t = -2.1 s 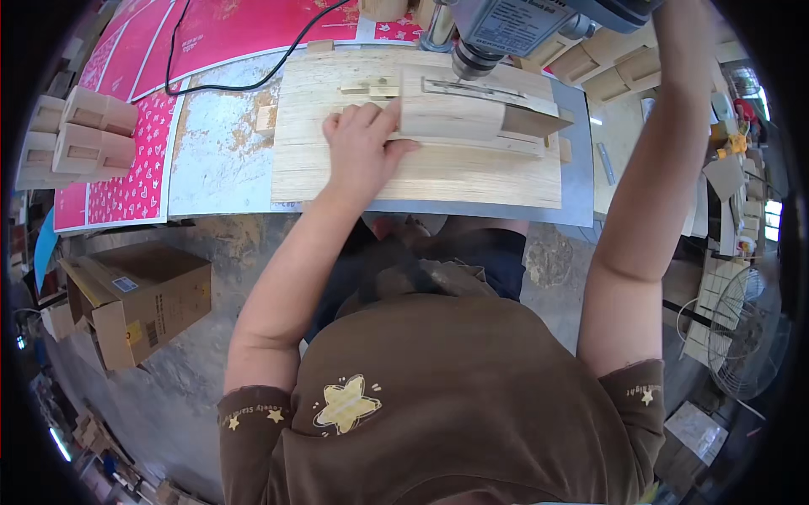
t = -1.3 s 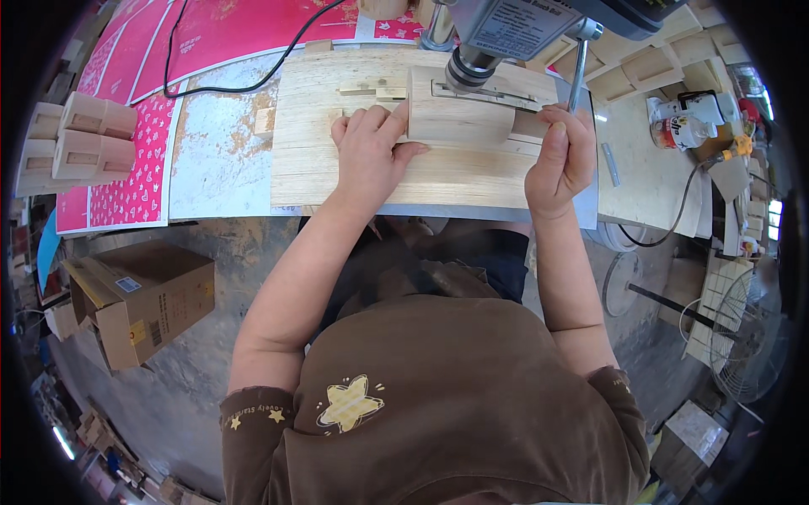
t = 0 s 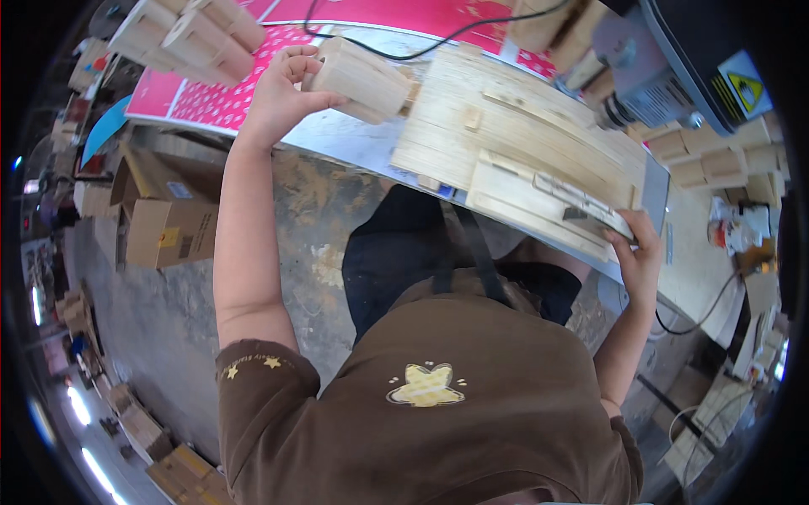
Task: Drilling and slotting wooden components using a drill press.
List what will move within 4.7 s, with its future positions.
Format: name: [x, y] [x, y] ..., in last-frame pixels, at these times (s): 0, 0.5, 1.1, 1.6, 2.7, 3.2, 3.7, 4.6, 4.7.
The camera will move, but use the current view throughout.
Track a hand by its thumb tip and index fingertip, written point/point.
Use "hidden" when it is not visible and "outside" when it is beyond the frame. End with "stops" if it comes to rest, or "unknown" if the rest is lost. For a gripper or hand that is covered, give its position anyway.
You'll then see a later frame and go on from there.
slotted wooden cylinder: [362, 81] [289, 85] outside outside outside stops
slotted wooden cylinder: hidden outside outside outside outside [491, 139] [533, 179] [544, 133] [542, 131]
wooden jig with metal guide: [556, 208] [545, 203] [548, 204] [548, 209] [544, 208] [567, 189] [572, 198] [584, 161] [580, 158]
left hand: [345, 101]/[330, 80] [323, 106]/[275, 86] outside/[156, 1] outside/[155, 15] outside [440, 158]/[474, 95] [487, 185]/[523, 128] [503, 158]/[503, 116] [501, 156]/[501, 115]
right hand: [608, 233]/[617, 215] [599, 227]/[608, 209] [599, 234]/[610, 215] [593, 245]/[604, 225] [586, 240]/[598, 220] [609, 210]/[621, 189] [605, 212]/[613, 192] [615, 155]/[628, 138] [690, 136]/[704, 122]

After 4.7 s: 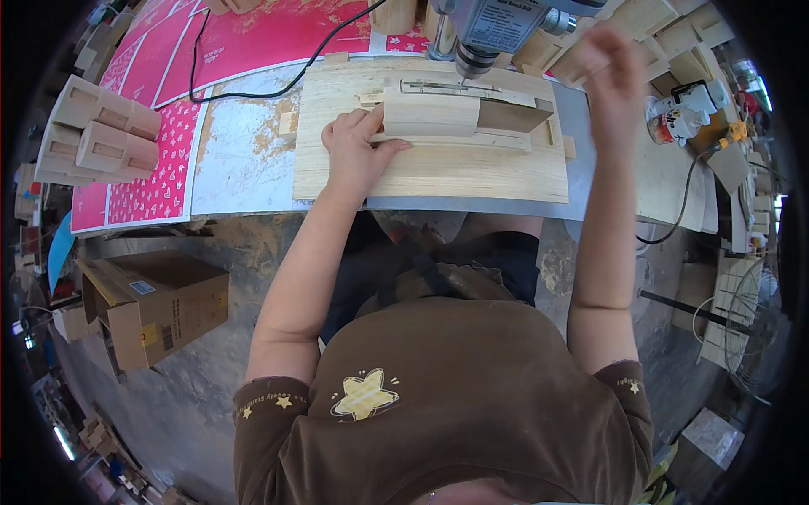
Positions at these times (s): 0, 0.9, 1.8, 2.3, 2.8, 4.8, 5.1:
slotted wooden cylinder: [431, 109] [435, 109] [465, 110] [468, 111] [472, 112] [431, 110] [424, 110]
wooden jig with metal guide: [484, 119] [488, 122] [516, 123] [519, 124] [521, 125] [484, 121] [478, 121]
drill press feed lever: hidden [566, 66] [591, 43] [571, 66] hidden hidden hidden
left hand: [405, 149]/[391, 109] [406, 147]/[395, 109] [437, 148]/[422, 107] unknown
right hand: [581, 48]/[593, 27] [541, 106]/[539, 101] [633, 52]/[608, 59] [559, 108]/[559, 101] outside [563, 73]/[573, 51] unknown

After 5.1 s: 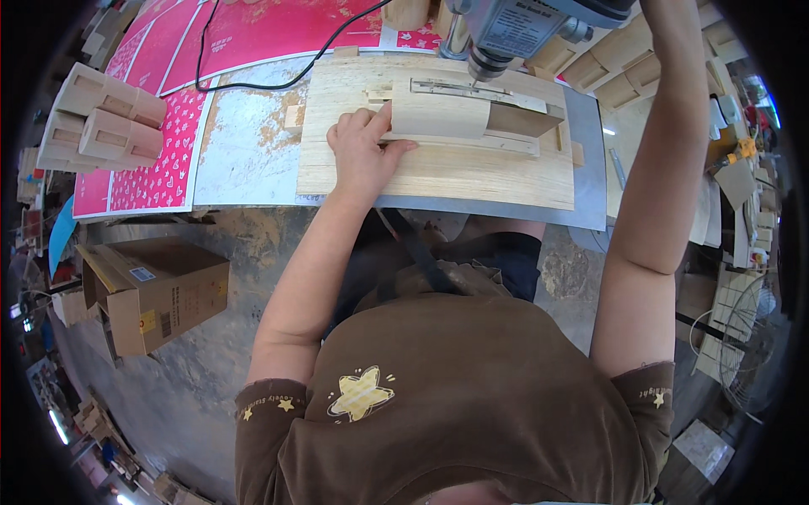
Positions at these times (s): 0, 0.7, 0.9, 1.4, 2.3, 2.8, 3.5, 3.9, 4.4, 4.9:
slotted wooden cylinder: [440, 109] [448, 108] [444, 108] [481, 110] [480, 111] [482, 109] [376, 156] [473, 151] [451, 105] [452, 105]
wooden jig with metal guide: [494, 122] [501, 126] [499, 126] [532, 129] [531, 129] [534, 130] [491, 158] [523, 164] [505, 121] [505, 122]
drill press feed lever: hidden [595, 80] [591, 79] [604, 74] [628, 64] hidden hidden hidden hidden hidden
left hand: [422, 144]/[408, 103] [417, 146]/[407, 102] [414, 146]/[403, 104] [450, 146]/[442, 103] [447, 147]/[436, 105] [450, 142]/[436, 111] [341, 127]/[340, 150] [438, 135]/[419, 146] [422, 146]/[406, 103] [418, 144]/[405, 104]

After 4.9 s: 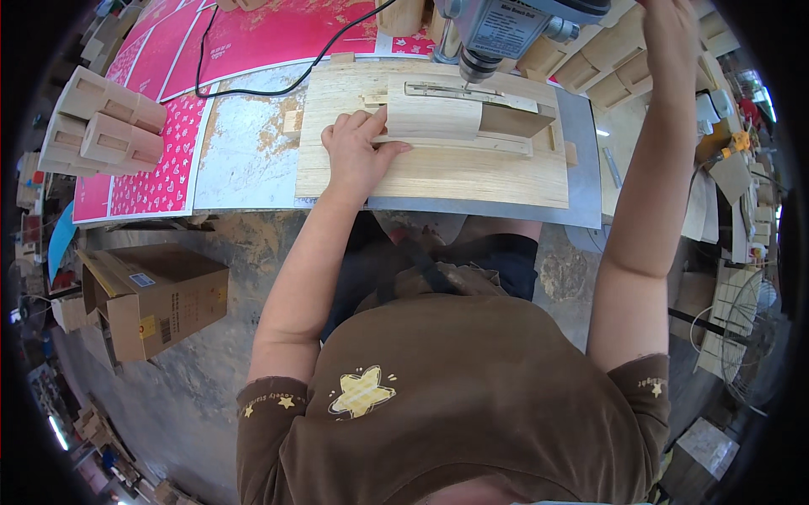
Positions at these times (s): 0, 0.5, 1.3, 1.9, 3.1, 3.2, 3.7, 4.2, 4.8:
slotted wooden cylinder: [435, 110] [430, 112] [452, 113] [467, 113] [457, 110] [435, 118] [237, 155] [92, 124] [76, 121]
wooden jig with metal guide: [487, 122] [482, 124] [504, 127] [517, 129] [509, 128] [490, 137] [472, 152] stops
left hand: [405, 150]/[390, 112] [401, 151]/[388, 114] [418, 150]/[408, 111] [434, 150]/[423, 113] [423, 143]/[415, 117] [401, 148]/[395, 121] [217, 146]/[211, 148] [96, 127]/[80, 125] [73, 115]/[62, 116]
right hand: outside [616, 84]/[597, 75] outside [589, 99]/[576, 94] [525, 124]/[534, 108] [528, 136]/[533, 119] [536, 158]/[541, 144] [539, 161]/[546, 148] [540, 173]/[548, 164]

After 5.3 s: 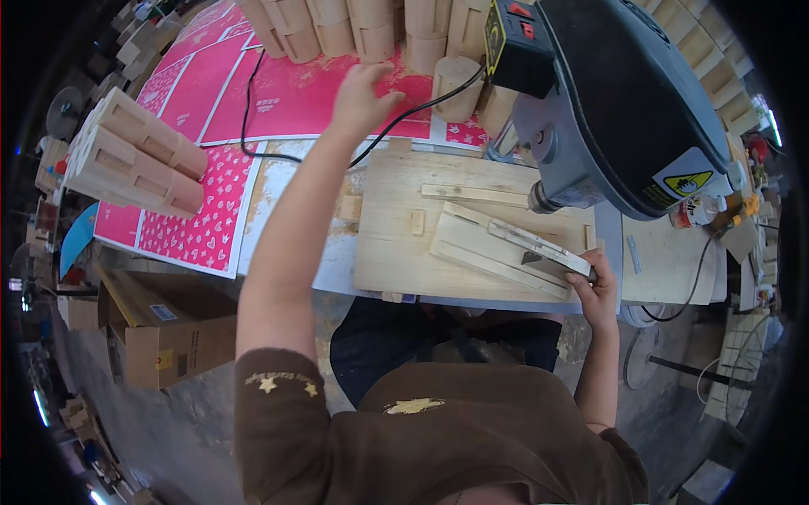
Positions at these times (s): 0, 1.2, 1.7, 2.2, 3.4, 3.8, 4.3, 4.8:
slotted wooden cylinder: [456, 88] [400, 227] [444, 274] [509, 260] [490, 223] [488, 223] [488, 222] [518, 224]
wooden jig with metal guide: [512, 251] [509, 252] [519, 250] [535, 254] [530, 225] [529, 226] [528, 225] [555, 230]
drill press feed lever: hidden hidden hidden hidden hidden [632, 204] [630, 203] [670, 162]
left hand: [399, 95]/[383, 68] [398, 203]/[379, 156] [456, 239]/[434, 212] [440, 219]/[437, 199] [452, 245]/[443, 211] [451, 245]/[443, 212] [449, 245]/[444, 215] [479, 247]/[474, 210]
right hand: [567, 276]/[575, 266] [565, 262]/[573, 244] [561, 251]/[564, 235] [563, 262]/[573, 240] [677, 87]/[659, 86] [634, 236]/[628, 225] [628, 227]/[624, 228] [702, 138]/[680, 125]

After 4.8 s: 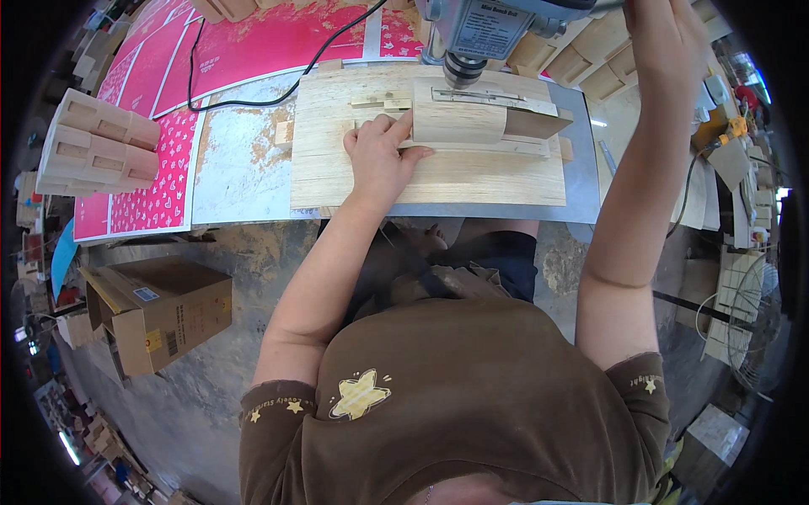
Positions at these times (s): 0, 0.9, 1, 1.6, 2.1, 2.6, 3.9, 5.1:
slotted wooden cylinder: [459, 115] [459, 114] [463, 113] [380, 133] [339, 170] [404, 163] [427, 114] [460, 113]
wooden jig with metal guide: [511, 126] [512, 125] [515, 126] [481, 132] [472, 163] [482, 168] [481, 125] [511, 126]
left hand: [427, 153]/[416, 114] [432, 152]/[415, 117] [441, 152]/[421, 117] [358, 163]/[345, 146] [305, 150]/[298, 174] [377, 131]/[373, 159] [402, 154]/[384, 114] [433, 151]/[416, 112]

